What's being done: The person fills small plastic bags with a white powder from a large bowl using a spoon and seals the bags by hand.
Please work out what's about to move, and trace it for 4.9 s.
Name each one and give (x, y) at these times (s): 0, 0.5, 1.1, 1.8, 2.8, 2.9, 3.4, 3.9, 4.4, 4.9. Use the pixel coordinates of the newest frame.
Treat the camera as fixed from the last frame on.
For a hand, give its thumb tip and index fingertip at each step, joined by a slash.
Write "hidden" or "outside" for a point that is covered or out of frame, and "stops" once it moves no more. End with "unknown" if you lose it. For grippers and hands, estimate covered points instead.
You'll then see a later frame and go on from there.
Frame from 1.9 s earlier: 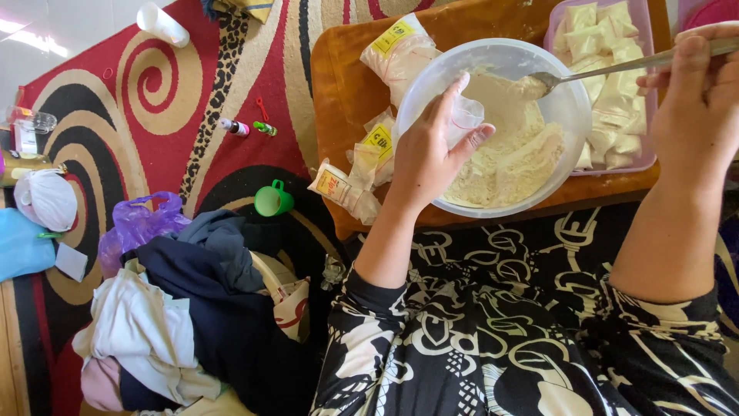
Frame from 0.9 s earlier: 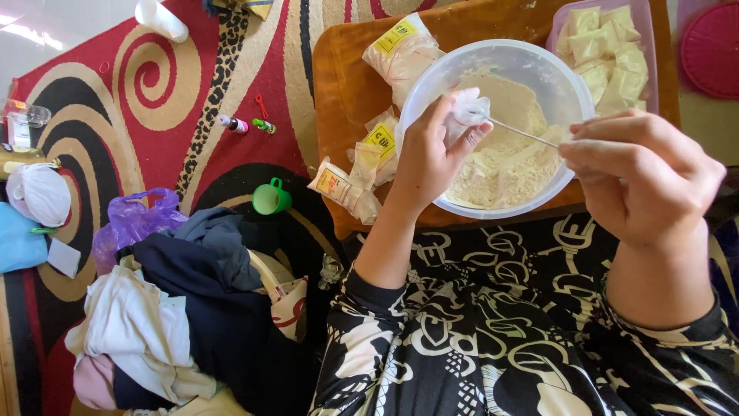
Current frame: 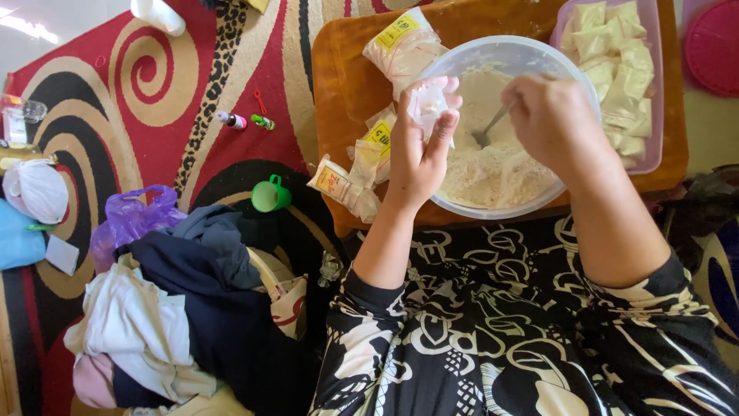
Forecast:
metal spoon: (499, 118) (600, 73) (541, 129) (577, 85) (576, 81) (597, 77) (618, 74) (531, 126) (579, 111) (498, 103)
small clear zip bag: (430, 106) (462, 115) (474, 119) (452, 114) (457, 117) (466, 119) (477, 122) (474, 121) (466, 114) (431, 108)
left hand: (456, 114)/(445, 84) (497, 137)/(469, 106) (500, 139)/(472, 122) (472, 121)/(463, 100) (494, 132)/(468, 111) (501, 136)/(475, 116) (505, 140)/(465, 128) (501, 135)/(470, 119) (492, 126)/(468, 107) (463, 111)/(447, 87)
right hand: (513, 94)/(508, 96) (669, 39)/(668, 40) (568, 116)/(566, 124) (641, 71)/(634, 73) (639, 40)/(632, 51) (658, 45)/(656, 47) (720, 43)/(697, 41) (548, 118)/(553, 113) (661, 130)/(660, 121) (513, 87)/(509, 84)

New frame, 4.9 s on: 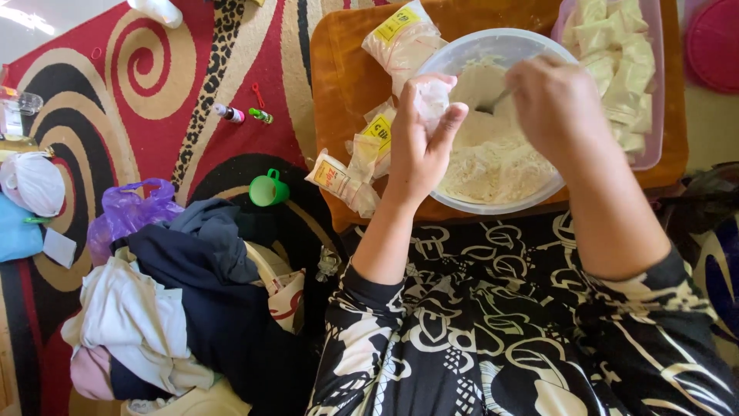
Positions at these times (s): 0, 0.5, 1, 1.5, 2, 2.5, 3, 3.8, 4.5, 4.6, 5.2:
metal spoon: (500, 98) (535, 85) (605, 78) (625, 72) (581, 90) (530, 138) (590, 90) (547, 92) (623, 77) (623, 75) (530, 132)
small clear zip bag: (432, 103) (447, 109) (461, 116) (471, 119) (479, 120) (470, 117) (445, 109) (456, 113) (470, 119) stops
left hand: (465, 106)/(449, 81) (486, 121)/(453, 82) (497, 127)/(467, 109) (503, 131)/(464, 109) (505, 135)/(470, 115) (495, 134)/(474, 114) (481, 128)/(458, 104) (495, 132)/(461, 109) (505, 134)/(465, 90) (504, 135)/(465, 110) (505, 139)/(472, 109)
right hand: (515, 81)/(512, 78) (571, 52)/(569, 56) (672, 52)/(675, 52) (704, 45)/(698, 44) (670, 54)/(668, 59) (565, 135)/(563, 147) (694, 118)/(684, 105) (596, 59)/(590, 67) (710, 53)/(691, 54) (731, 53)/(700, 49) (552, 119)/(553, 122)

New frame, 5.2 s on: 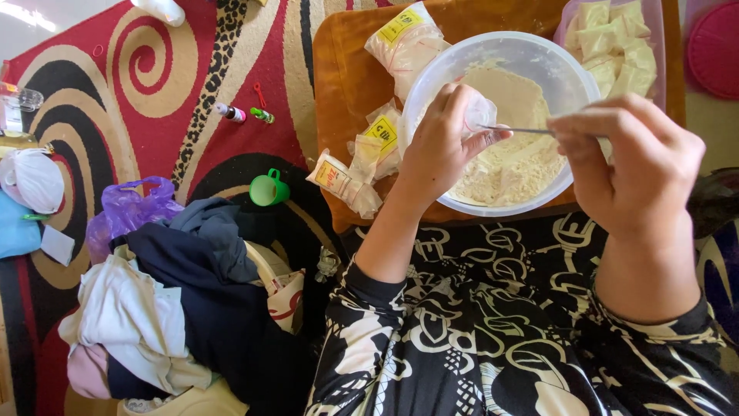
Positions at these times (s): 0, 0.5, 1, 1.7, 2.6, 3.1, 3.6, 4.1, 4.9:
metal spoon: (537, 131) (507, 127) (485, 124) (613, 80) (623, 69) (540, 124) (578, 72) (527, 79) hidden
small clear zip bag: (479, 114) (465, 109) (442, 106) (463, 109) (478, 116) (475, 111) (462, 104) (468, 108) (506, 154)
left hand: (511, 137)/(478, 107) (496, 124)/(474, 105) (481, 115)/(453, 100) (501, 124)/(466, 98) (509, 133)/(465, 86) (504, 128)/(473, 101) (495, 118)/(466, 99) (505, 121)/(469, 99) (498, 144)/(499, 131)
right hand: (560, 117)/(561, 120) (718, 159)/(673, 169) (503, 110)/(498, 107) (674, 56)/(671, 56) outside/(711, 39) (575, 106)/(580, 114) (604, 81)/(599, 72) (549, 84)/(542, 67) (531, 136)/(528, 133)

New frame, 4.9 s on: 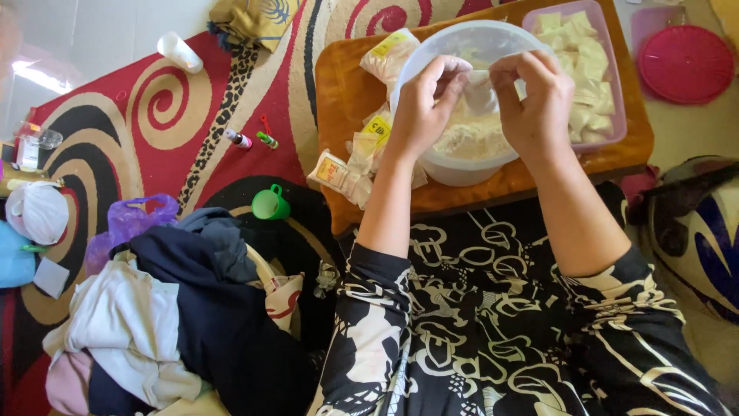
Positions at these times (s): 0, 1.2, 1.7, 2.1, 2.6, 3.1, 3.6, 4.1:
small clear zip bag: (479, 92) (470, 97) (478, 95) (478, 100) (477, 108) (484, 98) (519, 89) hidden
left hand: (471, 79)/(471, 72) (464, 79)/(465, 81) (471, 91)/(466, 67) (475, 93)/(466, 64) (476, 100)/(457, 85) (476, 92)/(443, 86) (470, 84)/(450, 74) (467, 75)/(448, 68)
right hand: (499, 76)/(495, 69) (490, 89)/(499, 73) (498, 85)/(510, 58) (495, 88)/(506, 77) (491, 94)/(492, 79) (511, 83)/(516, 68) (547, 78)/(542, 64) (616, 100)/(619, 100)

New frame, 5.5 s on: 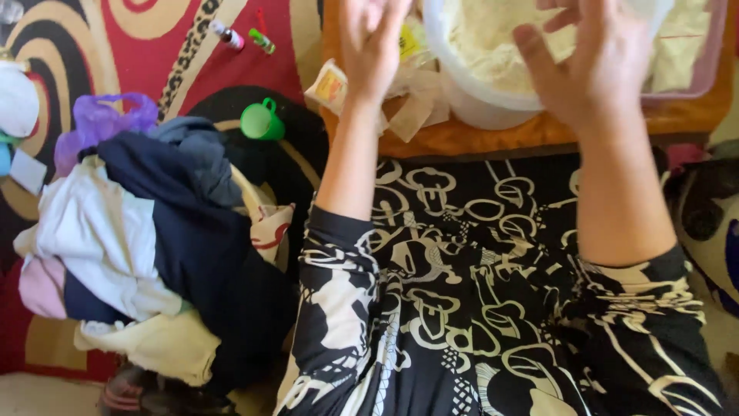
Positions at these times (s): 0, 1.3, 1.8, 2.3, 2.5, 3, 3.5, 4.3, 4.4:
small clear zip bag: hidden (454, 70) (551, 24) (536, 37) (529, 37) (542, 0) (548, 3) stops
left hand: outside (448, 44)/(438, 11) outside (545, 2)/outside outside (552, 16)/(548, 5) (542, 26)/(544, 20) (552, 23)/(550, 18) (555, 19)/(553, 13)
right hand: (522, 19)/outside (551, 23)/(561, 2) (584, 8)/outside (580, 2)/outside (566, 17)/outside (574, 10)/outside (552, 25)/outside (556, 24)/outside (560, 22)/(609, 1)

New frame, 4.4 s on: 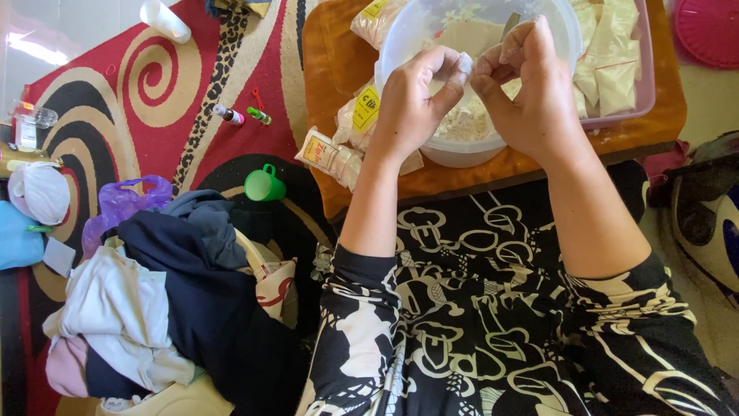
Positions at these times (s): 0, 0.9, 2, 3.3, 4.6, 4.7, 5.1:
left hand: (467, 76)/(467, 72) (466, 83)/(464, 74) (470, 81)/(465, 82) (471, 84)/(467, 79) (474, 91)/(466, 89) (476, 91)/(465, 91) (474, 89)/(461, 94)
right hand: (477, 76)/(505, 58) (488, 77)/(517, 47) (486, 71)/(510, 59) (489, 80)/(516, 46) (496, 80)/(517, 50) (482, 85)/(514, 47) (497, 75)/(518, 50)

